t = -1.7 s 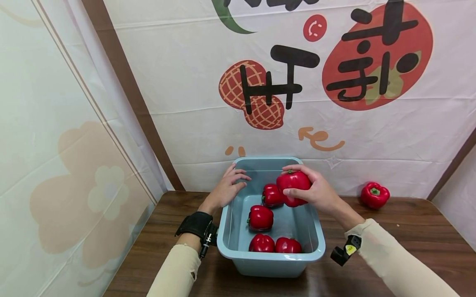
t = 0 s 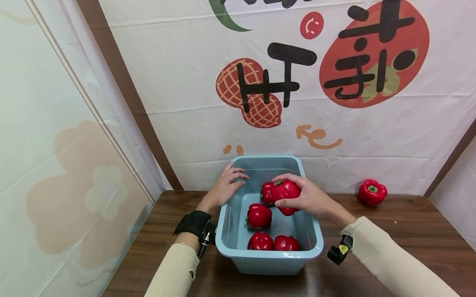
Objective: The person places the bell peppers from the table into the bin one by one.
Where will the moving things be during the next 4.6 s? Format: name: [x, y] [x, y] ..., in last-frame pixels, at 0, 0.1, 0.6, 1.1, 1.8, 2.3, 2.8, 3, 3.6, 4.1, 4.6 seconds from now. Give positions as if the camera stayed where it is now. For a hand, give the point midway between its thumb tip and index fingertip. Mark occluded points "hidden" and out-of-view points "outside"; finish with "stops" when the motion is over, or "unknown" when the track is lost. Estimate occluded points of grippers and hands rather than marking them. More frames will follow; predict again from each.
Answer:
red bell pepper: [286, 197] [286, 197] [286, 199] [284, 200] [283, 202] [282, 203] [281, 204] [281, 204] [281, 206] [274, 223] [274, 223]
right hand: [266, 192] [265, 192] [265, 195] [264, 197] [263, 199] [262, 201] [261, 202] [262, 203] [261, 204] [260, 202] [261, 200]

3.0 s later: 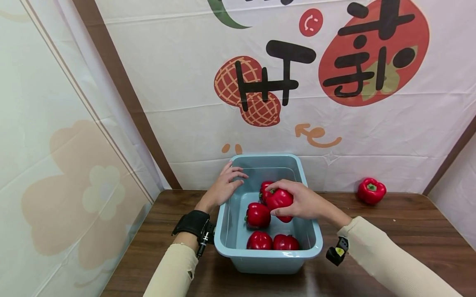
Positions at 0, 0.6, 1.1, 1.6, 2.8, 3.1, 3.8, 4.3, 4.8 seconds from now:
red bell pepper: [280, 204] [280, 205] [273, 222] stops
right hand: [260, 202] [260, 204] [259, 202] [260, 199] [282, 181] [306, 175] [337, 176] [352, 178] [361, 180]

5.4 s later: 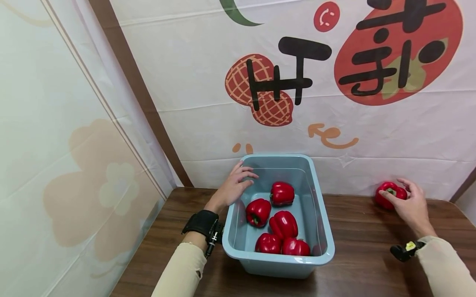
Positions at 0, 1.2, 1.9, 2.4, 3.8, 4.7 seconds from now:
red bell pepper: [390, 195] [388, 194] [389, 195] [389, 195] [382, 192] [376, 186]
right hand: [380, 185] [377, 184] [375, 187] [377, 186] [369, 181] [363, 174]

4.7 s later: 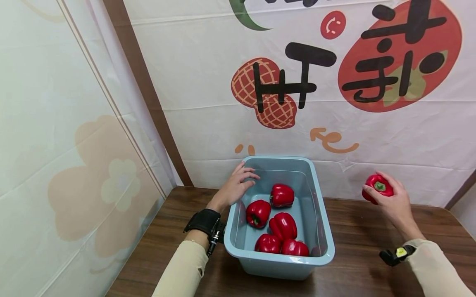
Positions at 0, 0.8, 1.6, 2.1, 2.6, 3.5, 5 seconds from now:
red bell pepper: [377, 189] [374, 185] [368, 182] [364, 181] [360, 181] [350, 180] [333, 180]
right hand: [362, 178] [358, 174] [350, 172] [347, 172] [342, 173] [332, 173] [314, 173]

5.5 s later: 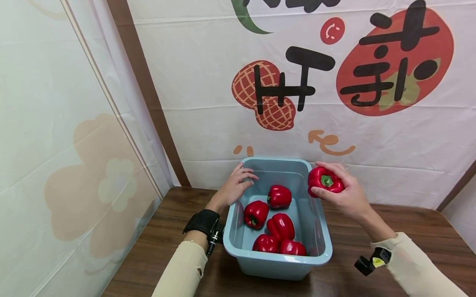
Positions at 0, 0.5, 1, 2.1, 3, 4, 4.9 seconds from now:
red bell pepper: [325, 182] [318, 185] [309, 188] [298, 198] [295, 205] [292, 206] [291, 209]
right hand: [305, 176] [298, 179] [289, 183] [277, 199] [273, 205] [271, 210] [270, 214]

